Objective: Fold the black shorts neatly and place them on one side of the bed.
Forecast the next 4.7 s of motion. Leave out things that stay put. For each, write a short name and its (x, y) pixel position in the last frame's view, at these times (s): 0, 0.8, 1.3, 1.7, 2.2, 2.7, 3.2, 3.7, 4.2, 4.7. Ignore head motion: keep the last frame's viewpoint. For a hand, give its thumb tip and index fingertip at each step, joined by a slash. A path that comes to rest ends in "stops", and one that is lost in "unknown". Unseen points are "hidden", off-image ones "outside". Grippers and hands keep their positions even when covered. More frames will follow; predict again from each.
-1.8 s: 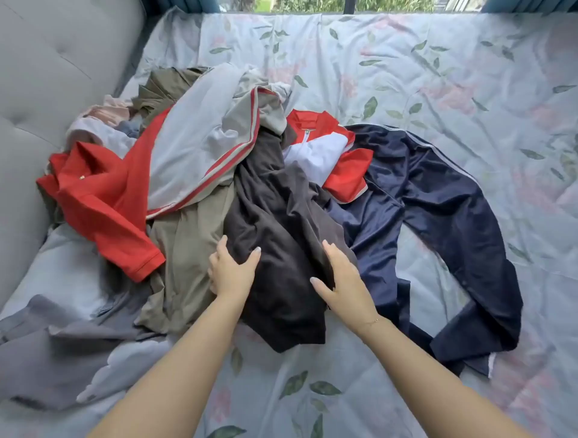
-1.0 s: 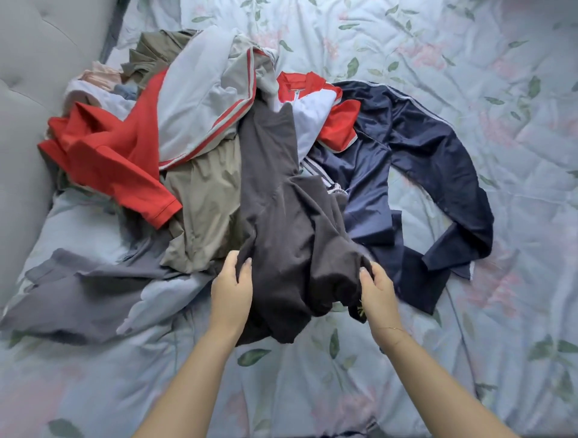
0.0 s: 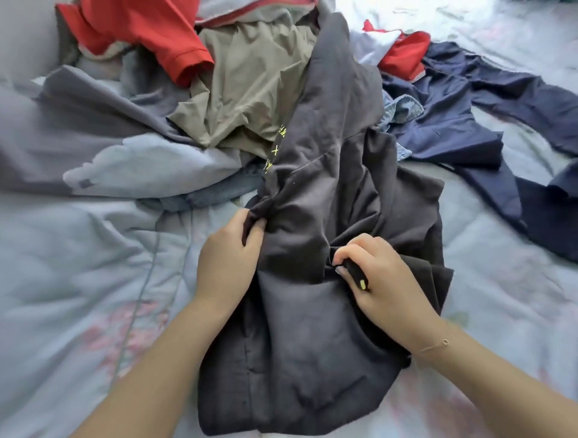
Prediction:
black shorts with yellow print: (316, 257) (311, 256) hidden (469, 373) (373, 306) (396, 326) hidden hidden hidden hidden
left hand: (262, 219)/(258, 237) (232, 284)/(235, 277) unknown
right hand: (339, 268)/(336, 265) outside/(277, 419) unknown

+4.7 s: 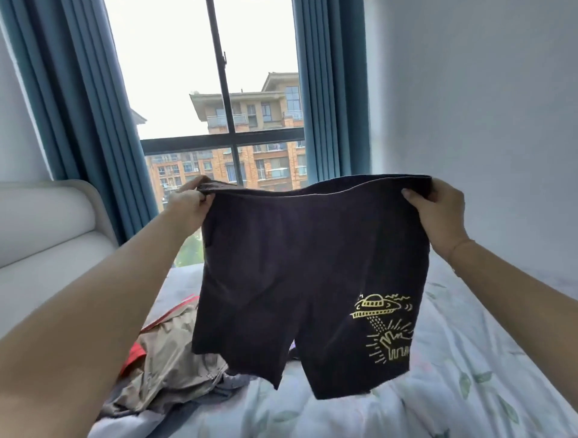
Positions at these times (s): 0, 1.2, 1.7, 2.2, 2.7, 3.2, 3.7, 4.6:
black shorts with yellow print: (312, 275) outside outside outside outside outside (207, 334) outside
left hand: (207, 201)/(212, 182) outside outside outside outside outside (99, 318)/(98, 308) outside
right hand: (403, 191)/(404, 187) outside outside outside outside outside (328, 275)/(325, 273) outside

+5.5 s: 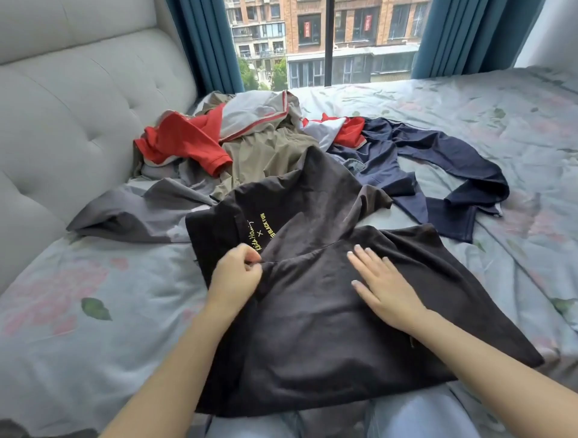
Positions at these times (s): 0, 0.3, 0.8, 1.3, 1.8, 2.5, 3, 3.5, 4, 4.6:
black shorts with yellow print: (316, 289) (312, 292) (305, 288) (308, 301) (330, 314) (343, 316) (348, 314) (355, 317) (355, 319) (350, 320)
left hand: (255, 267)/(259, 260) (221, 230)/(194, 236) (209, 219)/(201, 216) (214, 254)/(226, 243) (206, 338)/(201, 327) (217, 341)/(209, 343) (339, 374)/(334, 319) (299, 365)/(340, 337) (366, 388)/(373, 378) (361, 273)/(362, 265)
right hand: (356, 280)/(350, 252) (317, 288)/(312, 262) (318, 288)/(312, 261) (328, 259)/(333, 219) (327, 305)/(322, 296) (323, 378)/(311, 358) (367, 297)/(370, 271) (498, 328)/(506, 324) (516, 323)/(514, 324) (420, 289)/(421, 261)

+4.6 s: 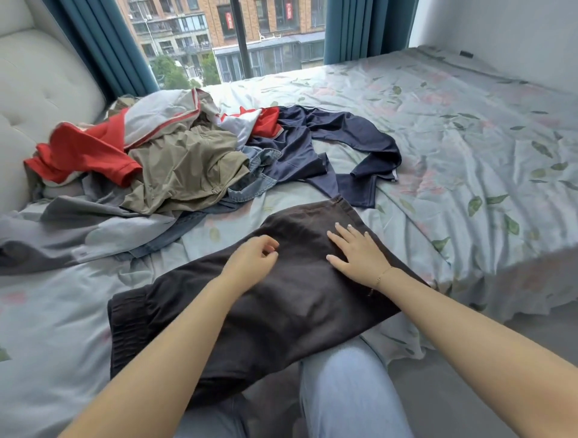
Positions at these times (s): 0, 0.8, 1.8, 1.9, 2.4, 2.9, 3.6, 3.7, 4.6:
black shorts with yellow print: (271, 298) (279, 300) (288, 287) (289, 289) (290, 284) (287, 293) (276, 299) (275, 297) (207, 330)
left hand: (274, 253)/(277, 246) (282, 247)/(288, 244) (277, 214)/(269, 210) (276, 226)/(270, 218) (274, 211)/(276, 217) (272, 221)/(265, 217) (285, 255)/(283, 238) (297, 264)/(293, 242) (174, 301)/(180, 285)
right hand: (330, 257)/(330, 232) (335, 254)/(334, 233) (324, 207)/(324, 198) (325, 205)/(326, 206) (327, 204)/(334, 209) (321, 210)/(322, 203) (354, 227)/(361, 227) (359, 217)/(373, 222) (242, 226)/(240, 224)

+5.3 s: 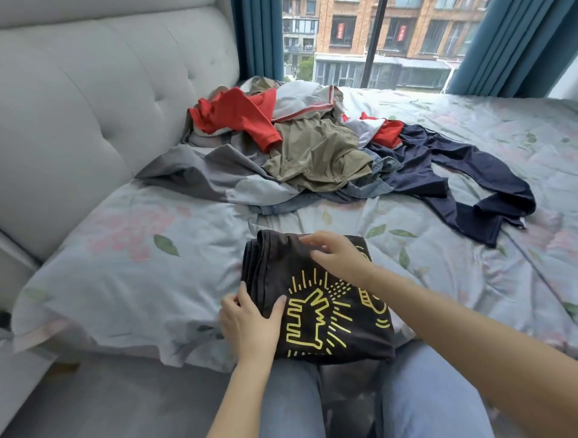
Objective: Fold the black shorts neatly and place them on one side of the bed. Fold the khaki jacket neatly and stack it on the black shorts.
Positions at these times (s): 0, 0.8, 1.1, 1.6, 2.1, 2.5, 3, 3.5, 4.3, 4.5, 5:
black shorts with yellow print: (321, 298) (321, 290) (356, 270) (358, 278) (385, 267) (565, 243) outside (550, 274) stops
left hand: (283, 297)/(240, 285) (288, 263)/(283, 250) (330, 216)/(331, 206) (323, 259)/(295, 262) (338, 236)/(342, 248) (507, 205)/(506, 209) (522, 269)/(523, 271) outside (506, 261)/(506, 234) (431, 240)/(428, 213) (261, 230)/(255, 209)
right hand: (312, 250)/(300, 238) (313, 257)/(316, 250) (378, 228)/(372, 235) (403, 248)/(395, 257) (430, 237)/(415, 245) outside outside outside (530, 262)/(529, 236) (468, 244)/(468, 218) (328, 210)/(327, 189)

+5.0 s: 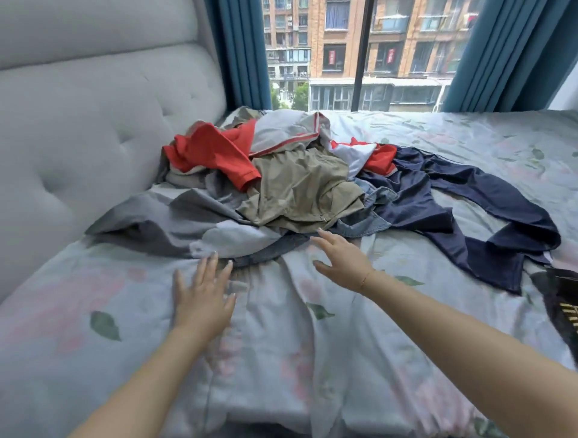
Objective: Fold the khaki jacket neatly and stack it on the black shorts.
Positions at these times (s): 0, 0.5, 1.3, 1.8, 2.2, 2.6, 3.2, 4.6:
khaki zip jacket: (300, 190) (308, 187) (314, 210) (323, 253) (304, 284) (318, 297) (322, 312) (323, 321)
left hand: (233, 289)/(227, 263) (220, 301)/(224, 281) (296, 239)/(303, 245) (342, 321)/(365, 306) (323, 362)/(336, 348) (330, 259)/(294, 251) (334, 395)/(341, 386) (275, 243)/(264, 257)
right hand: (313, 260)/(311, 233) (282, 218)/(282, 219) (336, 312)/(332, 313) (392, 264)/(394, 254) (344, 310)/(340, 275) (379, 373)/(336, 356) (332, 296)/(335, 281) (404, 229)/(419, 240)

